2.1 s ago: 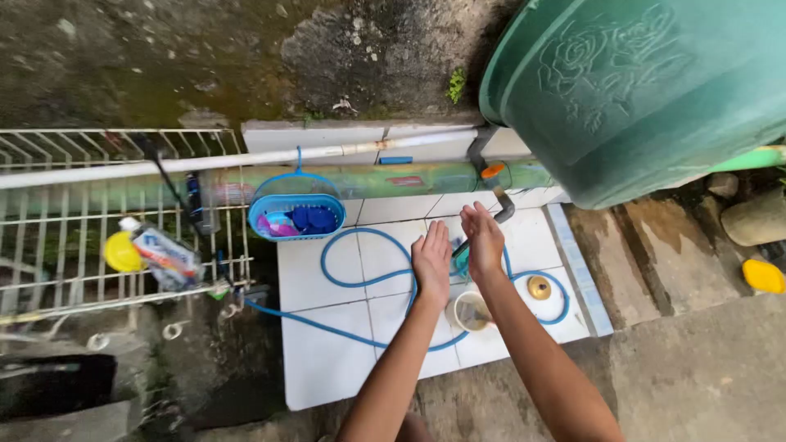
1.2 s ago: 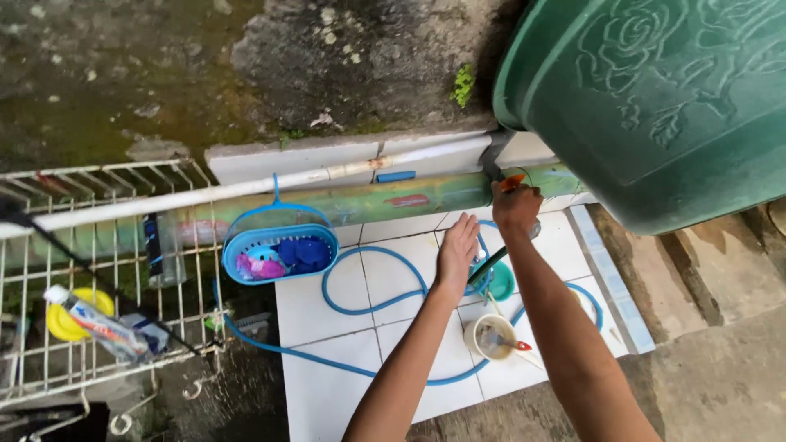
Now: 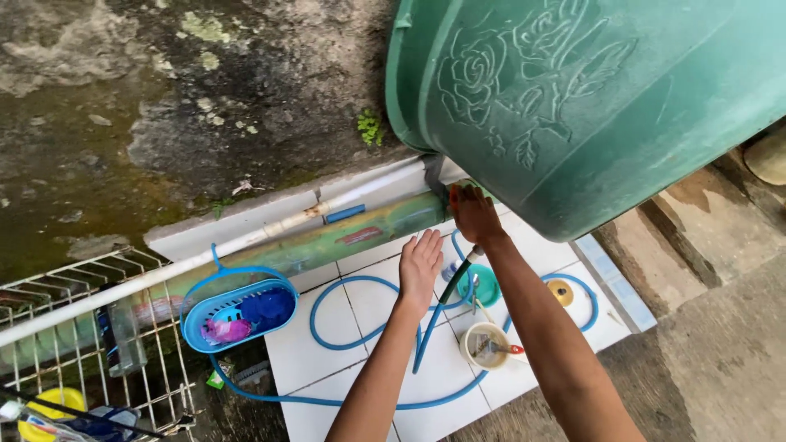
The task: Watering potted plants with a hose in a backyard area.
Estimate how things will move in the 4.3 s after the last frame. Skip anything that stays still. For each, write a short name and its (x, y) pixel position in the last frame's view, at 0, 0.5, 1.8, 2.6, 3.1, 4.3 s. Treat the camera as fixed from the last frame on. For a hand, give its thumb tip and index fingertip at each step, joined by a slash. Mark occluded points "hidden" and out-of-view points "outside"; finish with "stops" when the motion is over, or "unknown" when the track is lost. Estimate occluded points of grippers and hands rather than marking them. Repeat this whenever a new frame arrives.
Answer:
orange valve handle: (456, 190) (446, 183) (441, 166) (465, 176) (480, 165) (466, 161)
left hand: (413, 238)/(432, 230) (411, 238)/(430, 228) (410, 247)/(416, 238) (458, 210)/(457, 198) (446, 194)/(454, 184) (431, 191)/(441, 183)
right hand: (451, 208)/(454, 192) (441, 205)/(448, 176) (452, 188)/(452, 172) (467, 178)/(477, 190) (478, 167)/(492, 177) (461, 158)/(481, 169)

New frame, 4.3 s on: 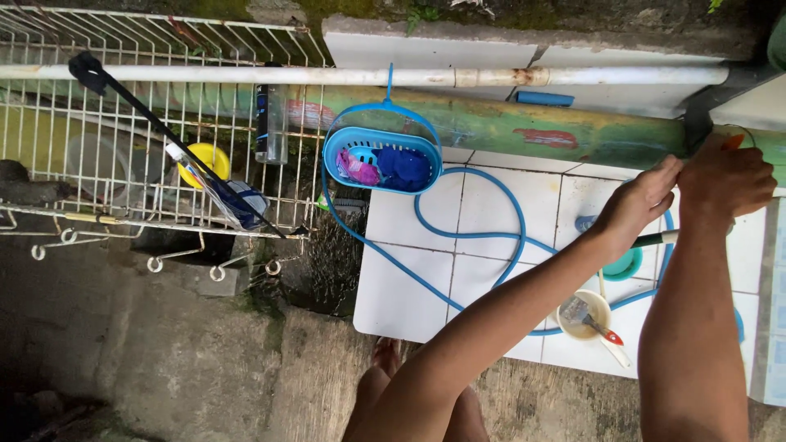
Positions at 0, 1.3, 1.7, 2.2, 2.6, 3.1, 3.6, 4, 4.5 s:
blue garden hose: (436, 292) (436, 292) (436, 292) (436, 292) (436, 292) (436, 292) (436, 292) (436, 292) (408, 275)
orange valve handle: (731, 144) (730, 124) (726, 120) (690, 124) (712, 151) (754, 159) stops
left hand: (661, 163)/(677, 157) (639, 164)/(658, 158) (635, 164)/(654, 156) (624, 168)/(643, 162) (642, 187)/(662, 181) (656, 189)/(676, 175) (509, 244)/(517, 235) (383, 266)/(386, 261) (358, 273)/(359, 266)
right hand: (728, 136)/(745, 164) (718, 128)/(731, 152) (718, 118)/(731, 142) (687, 119)/(691, 148) (712, 156)/(707, 176) (707, 171)/(697, 199) (528, 254)/(526, 251) (399, 253)/(398, 244) (385, 240)/(385, 229)

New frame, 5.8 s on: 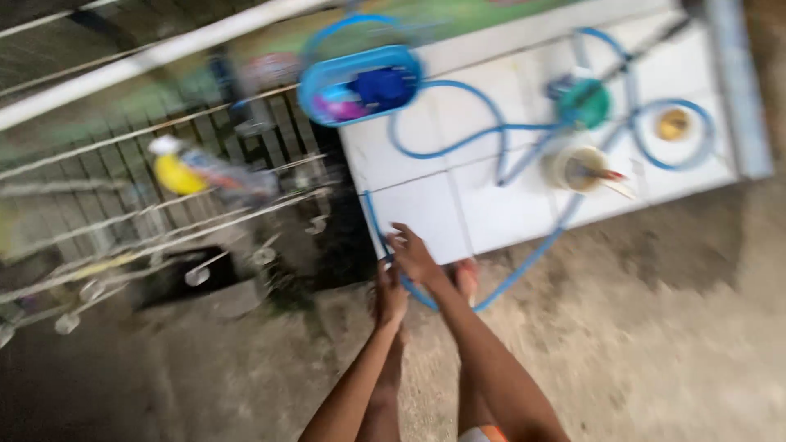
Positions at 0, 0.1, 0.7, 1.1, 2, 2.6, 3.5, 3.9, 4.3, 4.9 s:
blue garden hose: (479, 307) (511, 316) outside outside outside outside outside outside outside outside
left hand: (396, 264)/(397, 259) (410, 274)/(409, 267) (607, 327)/(606, 307) outside outside outside outside outside outside outside
right hand: (390, 237)/(393, 224) (395, 222)/(400, 212) (665, 254)/(632, 271) outside outside outside outside outside outside outside

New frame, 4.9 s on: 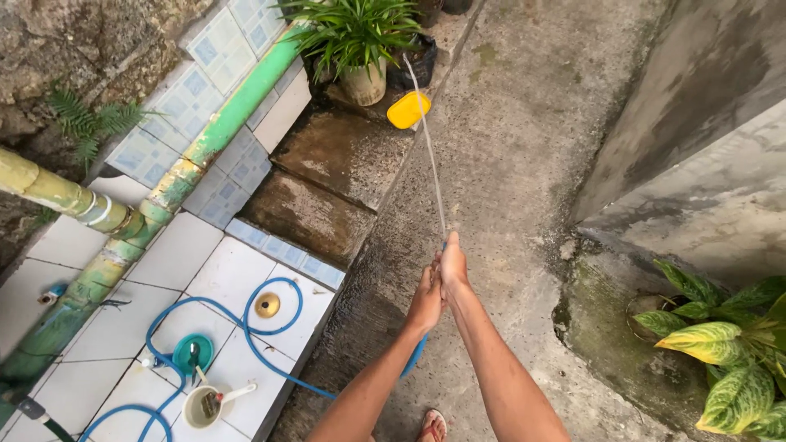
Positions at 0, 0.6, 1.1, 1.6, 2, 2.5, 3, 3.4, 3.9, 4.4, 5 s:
blue garden hose: (311, 388) (321, 368) (324, 361) (329, 353) (332, 343) (328, 348) (327, 352) (324, 359) (324, 363) (345, 388) outside
left hand: (437, 268)/(445, 267) (449, 249)/(457, 253) (461, 242)/(464, 241) (462, 231)/(467, 236) (454, 215)/(461, 219) (460, 221)/(466, 223) (459, 230)/(461, 233) (436, 250)/(439, 255) (422, 272)/(426, 272) (446, 333)/(453, 328) outside
right hand: (454, 232)/(441, 254) (471, 215)/(455, 235) (484, 208)/(469, 231) (482, 197)/(467, 220) (471, 177)/(462, 204) (484, 186)/(466, 209) (477, 195)/(466, 218) (456, 212)/(444, 240) (432, 233)/(428, 258) (478, 298)/(457, 323) outside

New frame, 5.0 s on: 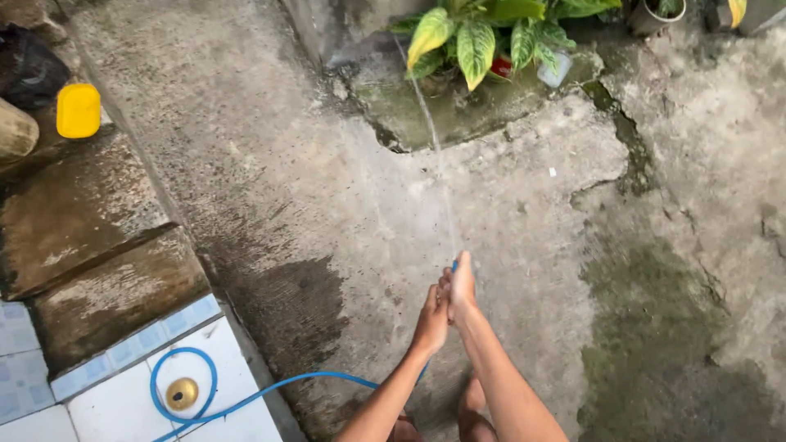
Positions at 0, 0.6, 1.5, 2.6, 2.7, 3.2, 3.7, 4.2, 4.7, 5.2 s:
blue garden hose: (327, 374) (383, 395) outside outside outside (502, 394) (528, 412) outside (759, 383) (760, 366)
left hand: (445, 287)/(452, 294) (502, 310)/(504, 308) (585, 372)/(577, 369) (685, 369)/(664, 364) (693, 395)/(673, 378) (429, 394)/(425, 375) (373, 396)/(369, 378) outside (736, 416)/(703, 425) (728, 388)/(691, 400)
right hand: (467, 253)/(451, 267) (523, 273)/(511, 290) (598, 327)/(581, 342) (696, 323)/(681, 351) (730, 325)/(701, 351) (771, 316)/(756, 344) (765, 325)/(748, 351) outside outside outside

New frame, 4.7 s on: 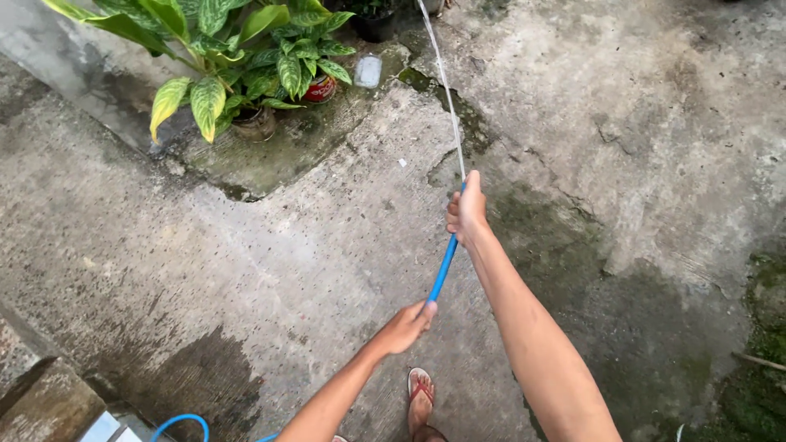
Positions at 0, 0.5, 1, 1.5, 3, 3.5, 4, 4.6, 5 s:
blue garden hose: (441, 275) (446, 263) (455, 251) (474, 238) (606, 154) (648, 143) (702, 86) (733, 24) (743, 4)
left hand: (433, 306)/(428, 323) (433, 287)/(424, 308) (441, 278)/(430, 300) (461, 263)/(451, 285) (591, 185)/(583, 208) unknown
right hand: (474, 172)/(463, 200) (485, 162)/(468, 191) (491, 157)/(477, 186) (499, 147)/(491, 174) (620, 56)/(614, 87) (702, 57)/(681, 85) outside/(761, 13) outside outside

